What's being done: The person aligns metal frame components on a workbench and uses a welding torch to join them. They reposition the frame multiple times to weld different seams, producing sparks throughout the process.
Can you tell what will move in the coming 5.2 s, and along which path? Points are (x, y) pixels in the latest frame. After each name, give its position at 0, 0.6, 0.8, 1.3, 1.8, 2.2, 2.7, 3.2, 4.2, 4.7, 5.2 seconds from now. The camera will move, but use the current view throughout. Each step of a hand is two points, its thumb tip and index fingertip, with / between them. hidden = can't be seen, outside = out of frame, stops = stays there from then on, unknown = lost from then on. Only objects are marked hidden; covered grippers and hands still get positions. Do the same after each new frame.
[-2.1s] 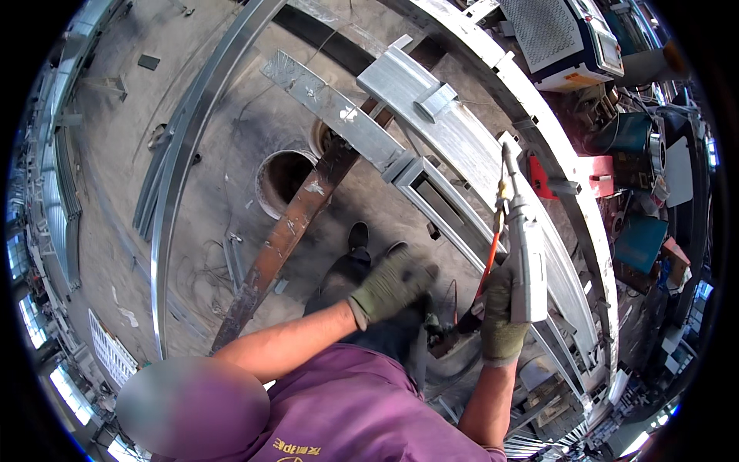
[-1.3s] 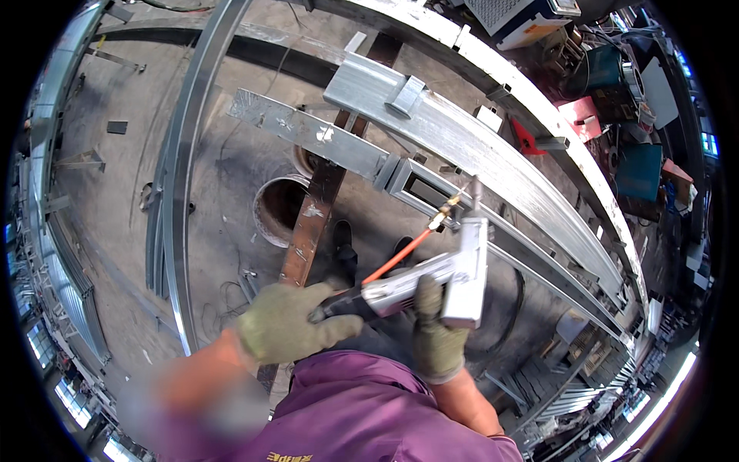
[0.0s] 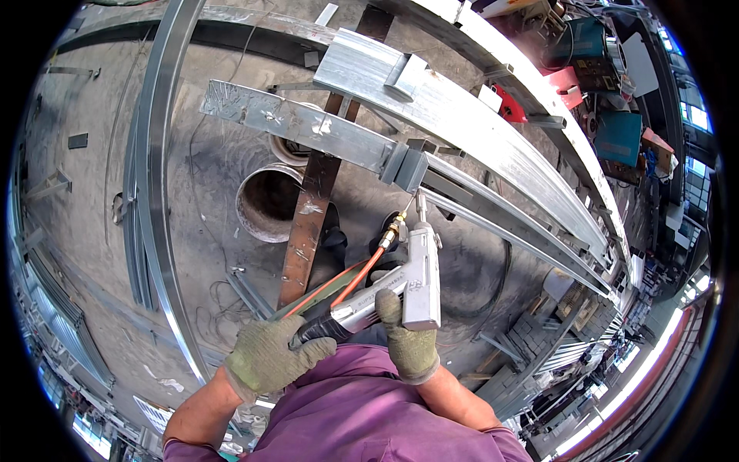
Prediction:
silver handheld welding torch with hose: (418, 275) (418, 276) (418, 276) (416, 277) (414, 280) (412, 281) (410, 281) (385, 279) hidden (613, 207) (555, 231)
left hand: (331, 349)/(313, 318) (331, 349)/(310, 318) (336, 349)/(303, 340) (332, 353)/(311, 313) (333, 356)/(309, 325) (334, 359)/(304, 343) (334, 358)/(303, 344) (329, 361)/(300, 356) (598, 339)/(589, 325) (574, 275)/(572, 275) (537, 268)/(541, 248)
right hand: (373, 296)/(381, 278) (372, 297)/(381, 285) (371, 298)/(380, 286) (371, 302)/(378, 290) (371, 306)/(381, 285) (370, 307)/(377, 292) (366, 305)/(373, 292) (348, 312)/(353, 294) (512, 333)/(512, 321) (552, 305)/(550, 298) (564, 291)/(572, 283)

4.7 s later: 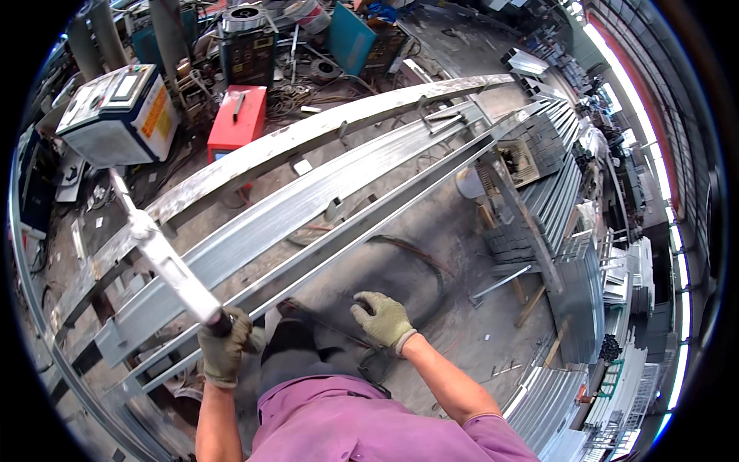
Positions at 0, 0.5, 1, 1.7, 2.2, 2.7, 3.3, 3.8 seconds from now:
silver handheld welding torch with hose: (162, 256) (272, 261) (325, 222) (334, 211) (352, 196) (300, 232) (262, 251) (245, 260)
long narrow rectangular metal frame: (344, 237) (344, 237) (336, 268) (345, 255) (354, 252) (349, 233) (308, 235) (304, 236)
left hand: (247, 319)/(245, 323) (284, 315)/(265, 298) (319, 290)/(307, 283) (323, 294)/(310, 284) (334, 284)/(322, 280) (334, 298)/(315, 300) (311, 292)/(306, 303) (299, 290)/(295, 303)
right hand: (354, 309)/(358, 298) (410, 239)/(409, 219) (424, 212)/(424, 209) (448, 200)/(446, 194) (459, 182)/(456, 175) (400, 148)/(398, 145) (318, 153)/(311, 141) (306, 157)/(299, 147)

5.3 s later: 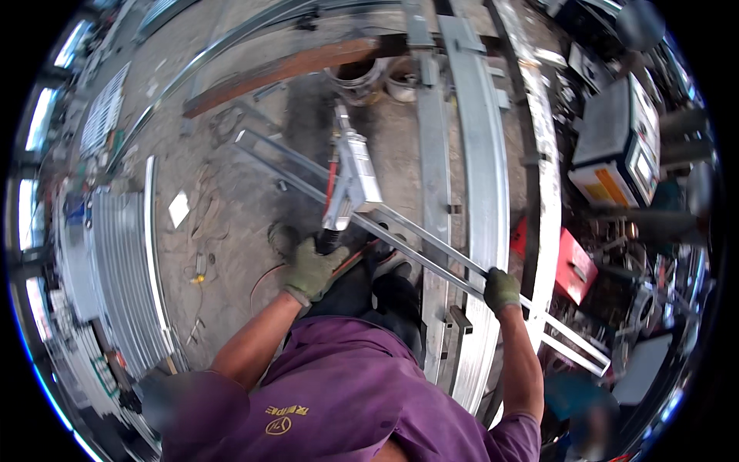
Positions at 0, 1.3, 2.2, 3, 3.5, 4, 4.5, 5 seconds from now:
silver handheld welding torch with hose: (356, 173) (289, 158) (277, 163) (299, 174) (295, 173) (293, 172) (295, 175) (298, 178)
long narrow rectangular metal frame: (410, 240) (253, 156) (281, 163) (277, 158) stops
left hand: (346, 250)/(336, 242) (284, 216)/(288, 194) (306, 207)/(316, 191) (307, 211)/(313, 188) (306, 209)/(312, 184) (305, 205)/(310, 184) (307, 202)/(314, 184) (307, 209)/(312, 186)
right hand: (489, 280)/(488, 280) (272, 182)/(280, 179) (262, 180)/(267, 183) (258, 177)/(265, 180) (254, 177)/(264, 178) (253, 174)/(262, 174) (256, 183)/(261, 179) (257, 183)/(265, 183)

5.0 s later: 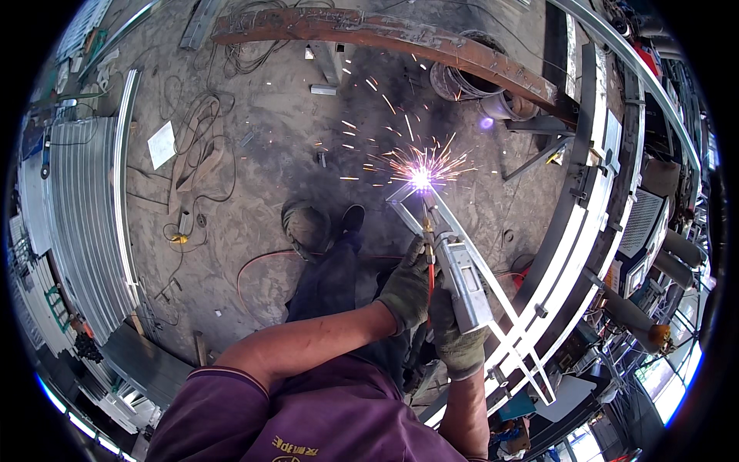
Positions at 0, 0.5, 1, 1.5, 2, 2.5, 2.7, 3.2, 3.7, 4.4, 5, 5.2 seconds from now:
silver handheld welding torch with hose: (463, 281) (462, 284) (460, 294) (477, 290) (492, 311) (435, 360) (409, 372) (351, 295) (321, 259) (314, 250) stops
left hand: (440, 296)/(448, 265) (439, 291)/(444, 266) (437, 292)/(442, 267) (440, 294)/(446, 261) (418, 281)/(445, 254) (407, 269)/(445, 238) (410, 269)/(449, 239) (313, 253)/(315, 273) (276, 244)/(273, 252) (268, 230)/(266, 242) stops
right hand: (435, 300)/(437, 294) (437, 300)/(438, 296) (438, 312)/(437, 306) (449, 310)/(450, 301) (468, 322)/(462, 310) (406, 359)/(412, 351) (379, 369)/(374, 366) (327, 283)/(329, 275) (292, 231)/(299, 234) (290, 220)/(289, 223) stops

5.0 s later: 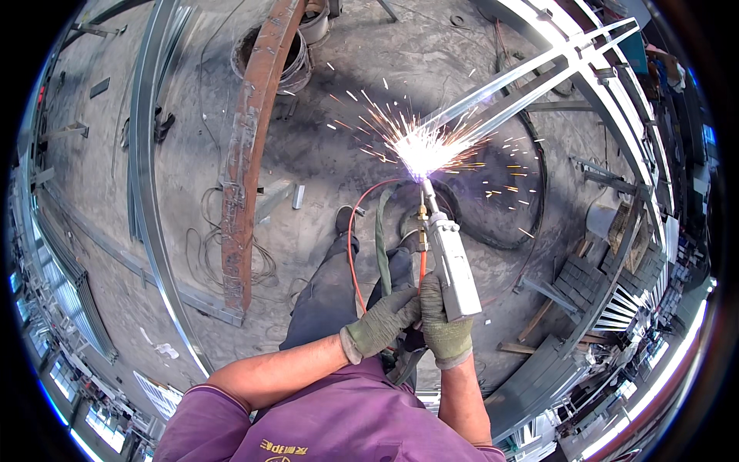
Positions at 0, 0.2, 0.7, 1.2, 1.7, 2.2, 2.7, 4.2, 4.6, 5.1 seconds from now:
silver handheld welding torch with hose: (451, 263) (451, 264) (450, 267) (450, 270) (449, 272) (469, 268) (478, 282) (470, 184) (472, 196) (422, 202)
left hand: (425, 304)/(434, 297) (424, 305)/(433, 299) (425, 308)/(434, 300) (422, 312)/(431, 304) (420, 313)/(429, 305) (398, 296)/(399, 292) (379, 136)/(364, 117) (443, 42)/(437, 23) (388, 206)/(404, 182) (384, 212)/(399, 182)
right hand: (421, 285)/(424, 281) (422, 283)/(425, 282) (420, 288)/(423, 285) (421, 290)/(423, 288) (419, 292)/(422, 291) (440, 286)/(443, 282) (451, 298)/(451, 286) (445, 188)/(452, 182) (440, 193)/(449, 181) (400, 191)/(407, 187)

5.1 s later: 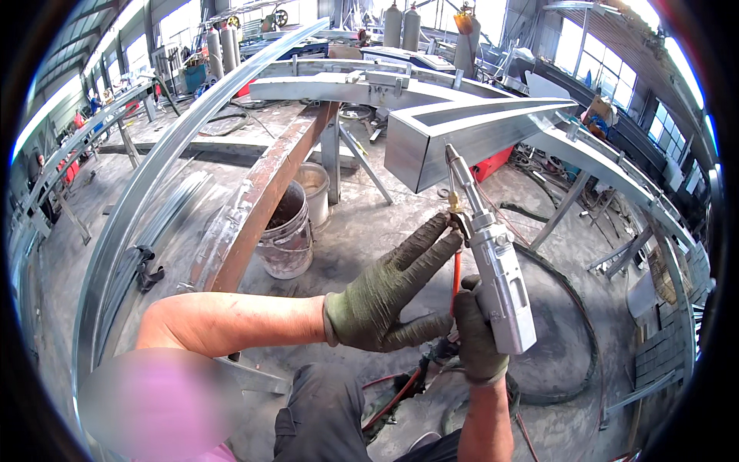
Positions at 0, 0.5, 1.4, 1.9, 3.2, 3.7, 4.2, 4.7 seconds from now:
silver handheld welding torch with hose: (498, 280) (482, 273) (475, 273) (481, 274) (489, 269) stops
right hand: (456, 297)/(463, 288) (441, 290)/(446, 278) (432, 288)/(433, 285) (438, 289)/(441, 291) (445, 286)/(450, 278) stops

